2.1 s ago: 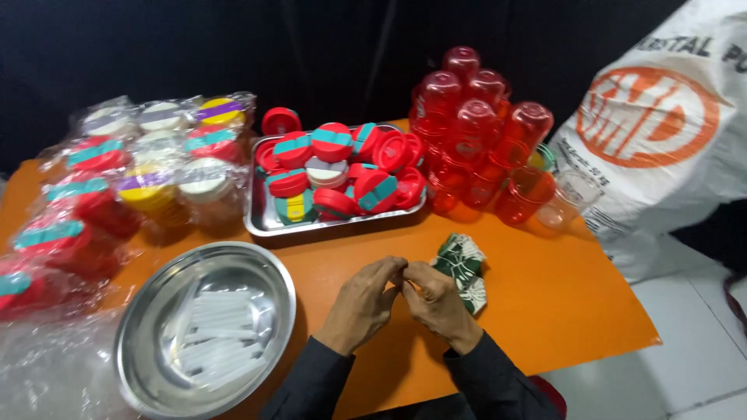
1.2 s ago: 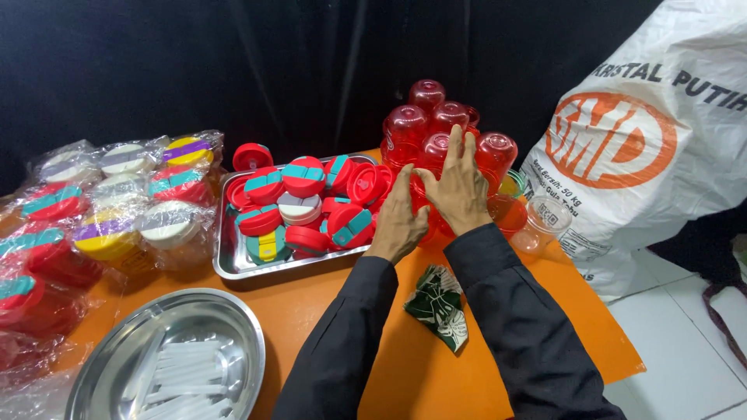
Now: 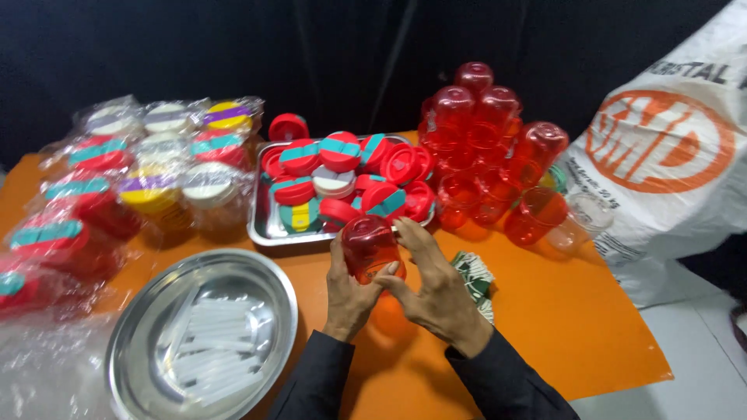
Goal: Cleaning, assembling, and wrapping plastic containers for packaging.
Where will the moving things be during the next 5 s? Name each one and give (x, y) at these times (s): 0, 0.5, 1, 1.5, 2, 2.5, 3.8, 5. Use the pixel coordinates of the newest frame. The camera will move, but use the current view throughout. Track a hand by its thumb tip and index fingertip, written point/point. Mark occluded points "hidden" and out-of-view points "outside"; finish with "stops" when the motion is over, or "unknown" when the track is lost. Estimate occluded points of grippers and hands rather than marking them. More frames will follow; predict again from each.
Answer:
red translucent plastic container: (371, 249) (331, 276) (338, 276) (342, 277) (345, 288) (334, 293) (345, 328) (324, 365)
green and white patterned cloth: (474, 282) (455, 281) hidden hidden hidden hidden (371, 319) hidden
left hand: (399, 265)/(354, 221) (310, 274)/(320, 249) (320, 270)/(320, 266) (318, 267)/(325, 255) (332, 269)/(334, 264) (312, 271)/(312, 277) (314, 307)/(319, 298) (285, 351)/(303, 332)
right hand: (375, 277)/(394, 221) (457, 310)/(461, 285) (349, 309)/(340, 299) (323, 340)/(323, 289) (343, 334)/(359, 352) (339, 327)/(330, 325) (376, 327)/(352, 323) unknown

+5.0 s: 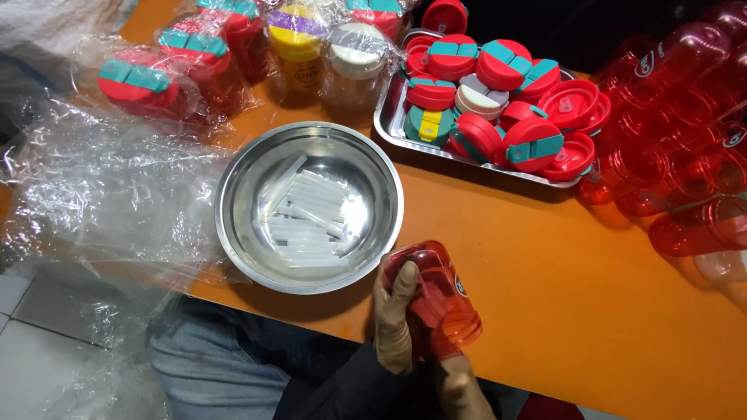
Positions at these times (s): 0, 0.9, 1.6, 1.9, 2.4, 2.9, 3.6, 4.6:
red translucent plastic container: (435, 296) (455, 295) (467, 306) (463, 298) (459, 288) (473, 319) (463, 296) (462, 310)
green and white patterned cloth: hidden (453, 316) (496, 236) (463, 291) (503, 285) (493, 254) (472, 308) (494, 255)
left hand: (411, 268)/(420, 253) (429, 281)/(457, 262) (459, 285)/(469, 264) (433, 270)/(464, 263) (448, 267)/(456, 254) (458, 295)/(480, 259) (446, 270)/(458, 255) (461, 286)/(478, 252)

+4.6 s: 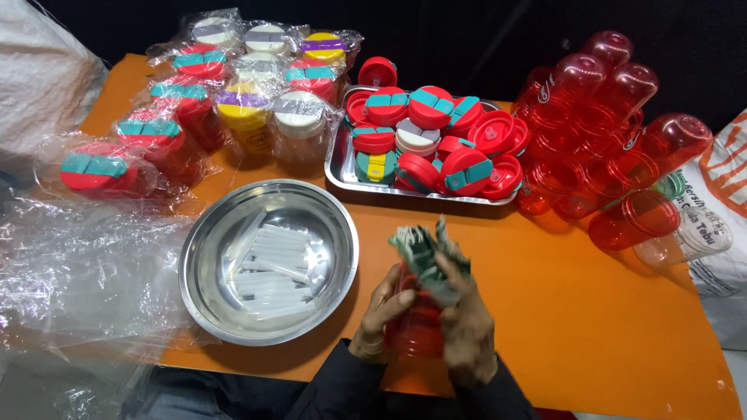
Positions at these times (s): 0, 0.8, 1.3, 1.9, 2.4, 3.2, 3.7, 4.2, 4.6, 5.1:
red translucent plastic container: (417, 315) (432, 286) (431, 289) (417, 262) (417, 258) (410, 257) (433, 267) (506, 251) (562, 241) (552, 234)
green and white patterned cloth: (430, 259) (431, 289) (432, 289) (441, 323) (610, 265) (445, 234) (457, 235) (457, 235) (473, 245) (489, 283)
left hand: (410, 292)/(426, 261) (420, 265)/(423, 257) (414, 265)/(422, 252) (405, 241)/(410, 236) (404, 243)/(406, 231) (387, 241)/(399, 231) (409, 234)/(427, 236) (445, 254)/(433, 248) (477, 253)/(442, 216) (493, 289)/(488, 269)
right hand: (452, 314)/(439, 263) (423, 325)/(416, 296) (468, 305)/(403, 280) (428, 341)/(422, 326) (597, 286)/(638, 275) (439, 273)/(453, 228) (418, 293)/(461, 238) (482, 268)/(548, 225) (541, 238)/(607, 221) (531, 237)/(585, 218)

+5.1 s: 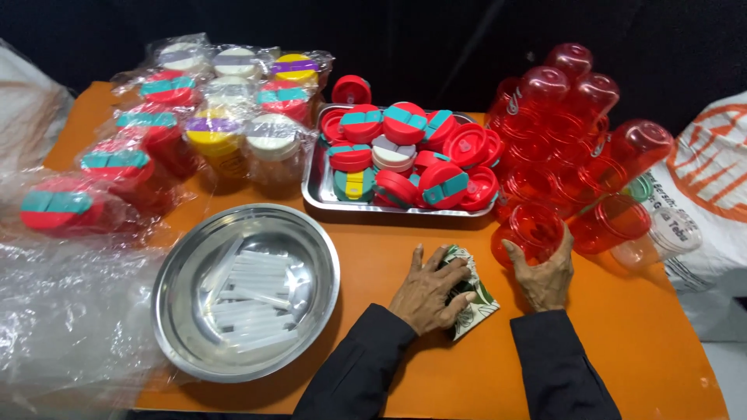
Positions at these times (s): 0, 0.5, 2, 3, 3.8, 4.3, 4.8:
green and white patterned cloth: (467, 292) (455, 298) (425, 242) (425, 242) (435, 241) (394, 222) (402, 235)
red lid with teal flaps: (442, 187) (442, 187) (441, 179) (405, 245) (394, 234) (394, 245) (393, 257)
left hand: (474, 295)/(469, 276) (458, 278)/(456, 266) (388, 221)/(380, 200) (427, 271)/(391, 221) (406, 250)/(372, 216) (382, 232)/(392, 225) (365, 228)/(386, 234)
right hand: (508, 241)/(558, 220) (514, 255)/(580, 230) (418, 192)/(464, 159) (438, 209)/(414, 236) (433, 243)/(441, 232) (414, 248)/(410, 233) (424, 245)/(424, 240)

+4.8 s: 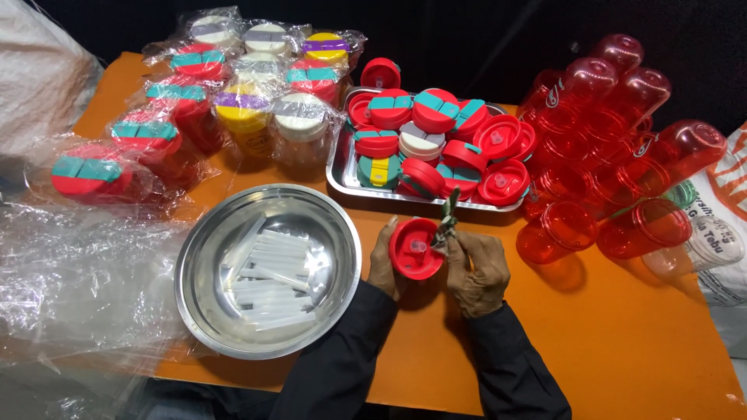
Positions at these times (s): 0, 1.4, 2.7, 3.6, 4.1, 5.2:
green and white patterned cloth: (447, 226) (409, 268) (426, 236) (413, 260) (413, 246) (465, 229)
red lid with teal flaps: (417, 249) (414, 236) (421, 239) (425, 235) (419, 230) (428, 241)
left hand: (390, 216)/(411, 224) (393, 221)/(406, 211) (397, 213)/(413, 208) (410, 207)/(440, 220) (395, 200)/(424, 219) (409, 211)/(436, 220)
right hand: (453, 238)/(453, 233) (437, 299)/(410, 255) (453, 244)/(438, 234) (435, 247)/(431, 235) (420, 259)/(426, 247) (445, 235)/(444, 218)

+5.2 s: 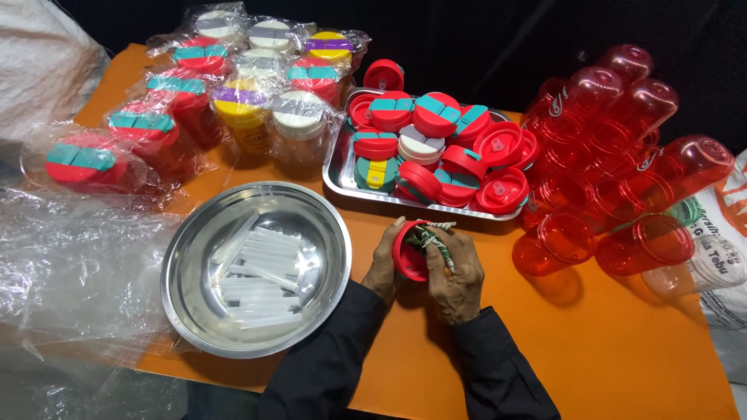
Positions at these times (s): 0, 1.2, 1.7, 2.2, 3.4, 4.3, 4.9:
green and white patterned cloth: (434, 240) (436, 237) (431, 233) (404, 240) (428, 227) (454, 232) (407, 242)
red lid with teal flaps: (416, 250) (412, 240) (414, 244) (405, 230) (413, 244) (424, 246) (407, 237)
left hand: (399, 218)/(425, 228) (388, 215)/(411, 223) (397, 214)/(421, 219) (379, 211)/(407, 216) (407, 224)/(426, 225) (415, 230)/(420, 225) (387, 214)/(411, 224)
right hand: (431, 244)/(431, 227) (427, 244)/(439, 238) (437, 242)/(435, 232) (396, 282)/(410, 267) (436, 249)/(439, 226) (455, 238)/(455, 221) (418, 256)/(416, 238)

